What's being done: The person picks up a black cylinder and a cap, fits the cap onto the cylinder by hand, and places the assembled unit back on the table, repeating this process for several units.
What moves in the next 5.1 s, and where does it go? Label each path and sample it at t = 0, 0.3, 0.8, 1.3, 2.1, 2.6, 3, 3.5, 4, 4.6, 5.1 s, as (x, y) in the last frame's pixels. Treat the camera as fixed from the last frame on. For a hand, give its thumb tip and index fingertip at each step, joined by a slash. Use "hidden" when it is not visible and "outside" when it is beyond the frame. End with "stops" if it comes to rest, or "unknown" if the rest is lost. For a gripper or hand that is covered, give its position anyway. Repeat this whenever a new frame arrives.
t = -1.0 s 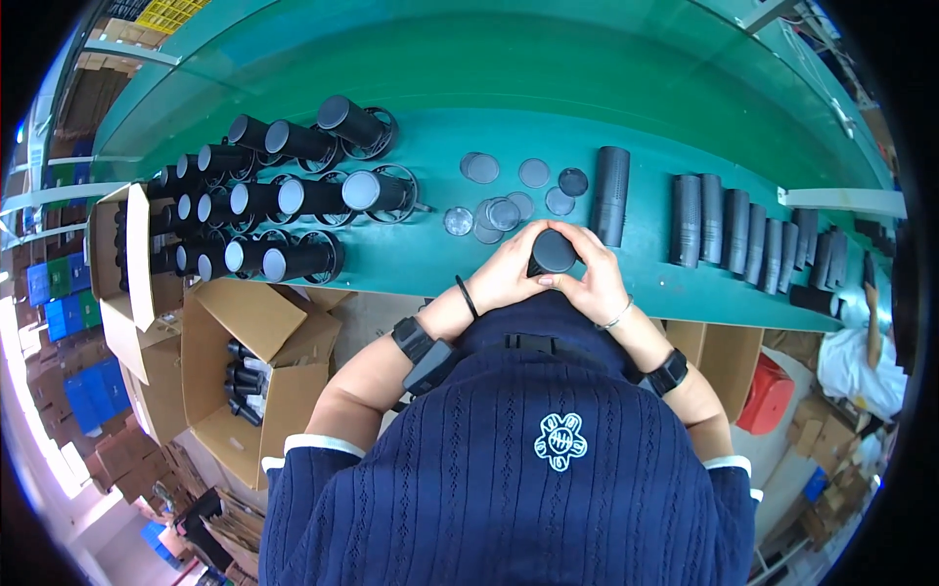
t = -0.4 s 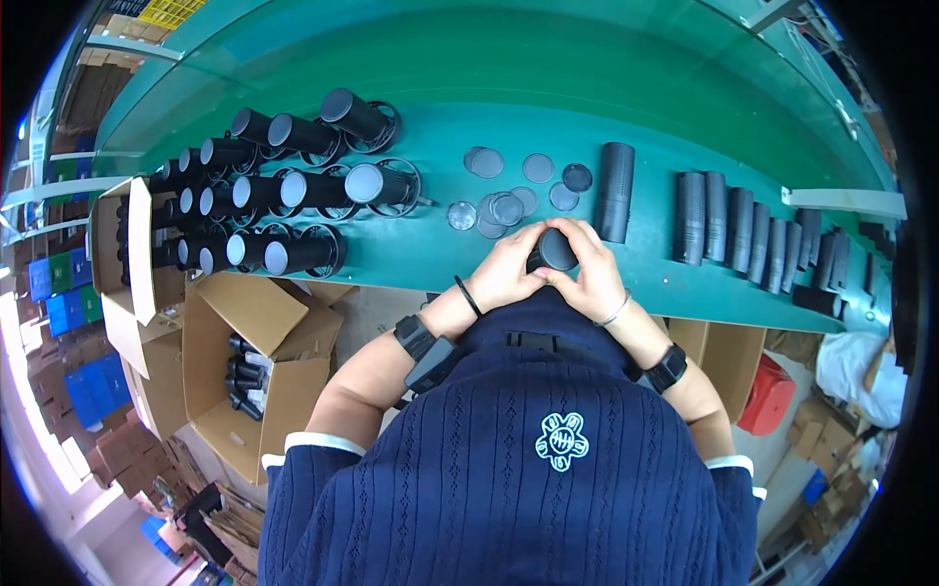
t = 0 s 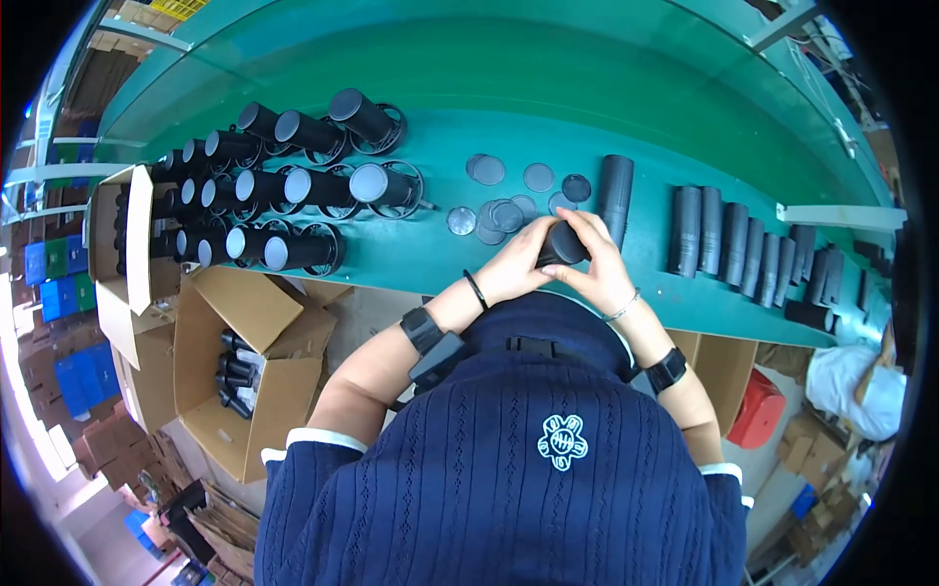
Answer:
black cylinder with cap: (563, 243) (563, 249) (544, 243) (535, 248) (538, 248) (541, 260) (541, 263) (541, 263) (523, 246) (545, 249) (545, 244)
left hand: (562, 272)/(563, 218) (560, 271)/(562, 223) (549, 272)/(535, 221) (546, 274)/(537, 230) (541, 280)/(539, 228) (541, 290)/(536, 234) (547, 295)/(538, 235) (545, 292)/(537, 239) (539, 273)/(522, 219) (549, 280)/(545, 218) (550, 279)/(546, 216)
right hand: (550, 271)/(561, 214) (561, 271)/(567, 217) (545, 276)/(547, 213) (532, 279)/(543, 220) (534, 278)/(543, 218) (548, 260)/(536, 238) (545, 265)/(537, 236) (532, 276)/(533, 246) (545, 232)/(541, 209) (542, 274)/(531, 224) (542, 281)/(533, 227)

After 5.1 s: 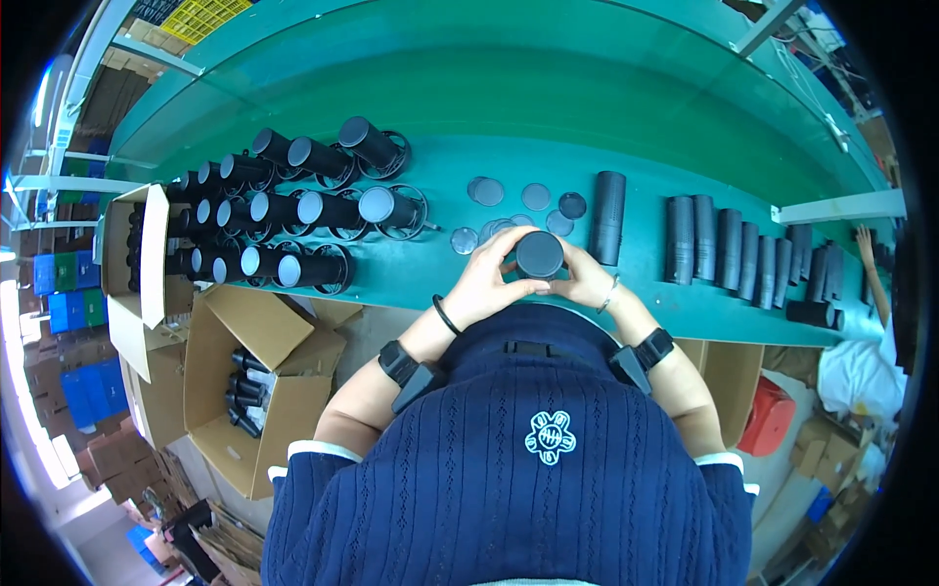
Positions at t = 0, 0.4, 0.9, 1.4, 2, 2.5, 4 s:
black cylinder with cap: (538, 256) (572, 245) (766, 258) stops
black cylinder with cap: (607, 217) (607, 217) (605, 219) (612, 238) (617, 264) (601, 265) (711, 242)
left hand: (545, 289)/(539, 230) (555, 271)/(542, 207) (617, 232)/(587, 180) (605, 261)/(617, 214) (615, 290)/(624, 237) (610, 298)/(627, 235) (553, 261)/(556, 251)
right hand: (540, 294)/(530, 242) (576, 278)/(592, 221) (755, 268)/(779, 263) (706, 238)/(712, 223) (636, 256)/(626, 238) (608, 278)/(621, 232) (754, 276)/(765, 265)

